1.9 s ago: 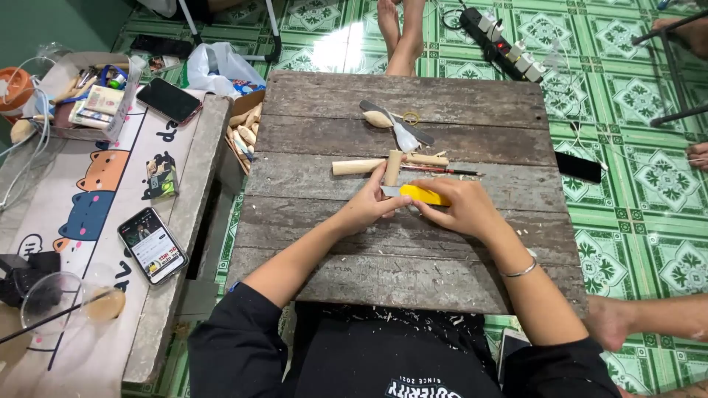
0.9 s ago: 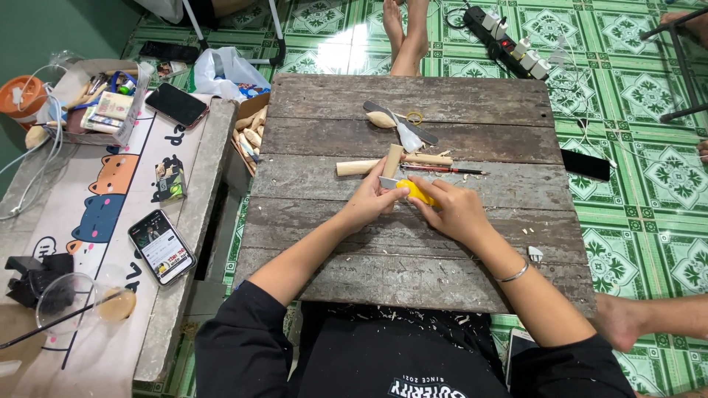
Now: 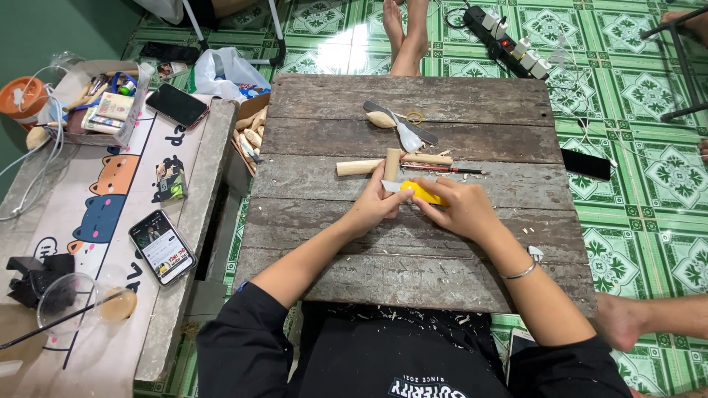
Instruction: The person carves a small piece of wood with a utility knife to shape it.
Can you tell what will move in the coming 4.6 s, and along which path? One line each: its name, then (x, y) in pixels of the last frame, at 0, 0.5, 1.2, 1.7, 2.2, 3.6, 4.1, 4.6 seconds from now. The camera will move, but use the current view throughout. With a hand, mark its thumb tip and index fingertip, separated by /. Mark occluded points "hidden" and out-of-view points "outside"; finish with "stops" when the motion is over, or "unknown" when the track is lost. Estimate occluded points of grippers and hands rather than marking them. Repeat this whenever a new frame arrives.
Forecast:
left hand: (414, 187)/(404, 150) (413, 192)/(402, 149) (406, 190)/(385, 156) (411, 191)/(396, 149) (411, 184)/(402, 152) (416, 196)/(411, 166) (413, 198)/(407, 172) (408, 186)/(400, 176)

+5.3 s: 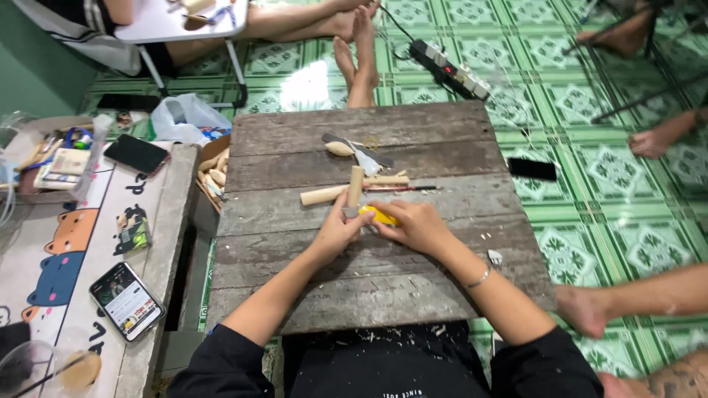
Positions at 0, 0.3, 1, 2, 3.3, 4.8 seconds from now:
yellow utility knife: (378, 216) (376, 215) (375, 215) (378, 210) (376, 211) (394, 189)
left hand: (373, 211)/(364, 184) (373, 211)/(365, 185) (372, 209)/(365, 186) (373, 207)/(367, 184) (370, 207)/(361, 181) (371, 201)/(378, 189)
right hand: (377, 224)/(373, 204) (378, 224)/(374, 206) (374, 223)/(373, 204) (384, 220)/(377, 200) (380, 220)/(375, 199) (383, 195)/(384, 201)

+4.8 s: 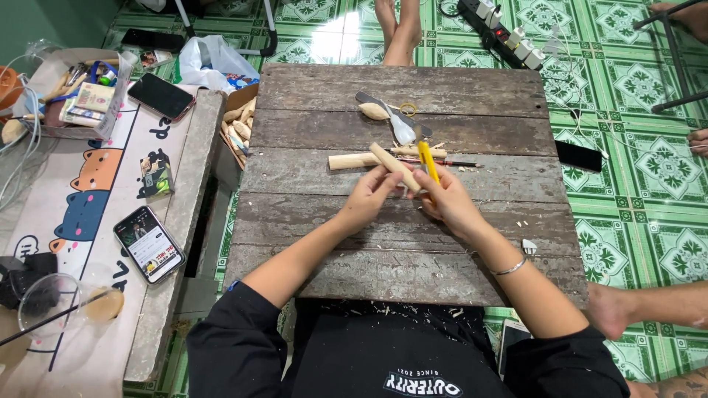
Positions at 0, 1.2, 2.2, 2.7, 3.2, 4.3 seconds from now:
yellow utility knife: (428, 163) (414, 183) stops
small whittled wooden stick: (395, 168) (388, 165) (386, 166) stops
left hand: (402, 174)/(409, 161) (402, 181)/(397, 176) (407, 181)/(396, 180) stops
right hand: (415, 168)/(415, 174) (415, 193)/(414, 172) stops

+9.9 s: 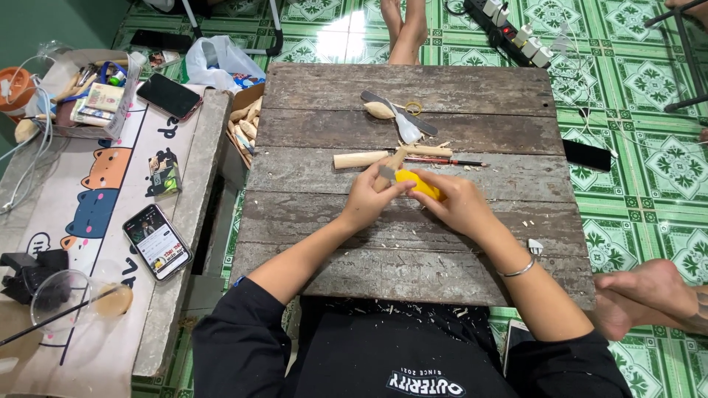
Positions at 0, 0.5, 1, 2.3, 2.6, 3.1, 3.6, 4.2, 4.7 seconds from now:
yellow utility knife: (416, 184) (420, 193) (425, 203) (417, 186) (423, 200) (415, 190) (421, 202) stops
left hand: (418, 185)/(405, 166) (416, 198)/(413, 174) (416, 198)/(416, 173) (413, 178)/(408, 161) (417, 197)/(414, 165) (410, 181)/(404, 158) (417, 206)/(417, 163) (419, 200)/(416, 161) (417, 198)/(410, 159)
right hand: (419, 196)/(416, 173) (425, 202)/(414, 195) (425, 202)/(405, 193) (422, 186)/(404, 174) (427, 196)/(408, 189) (419, 188)/(403, 177) (426, 198)/(405, 191) stops

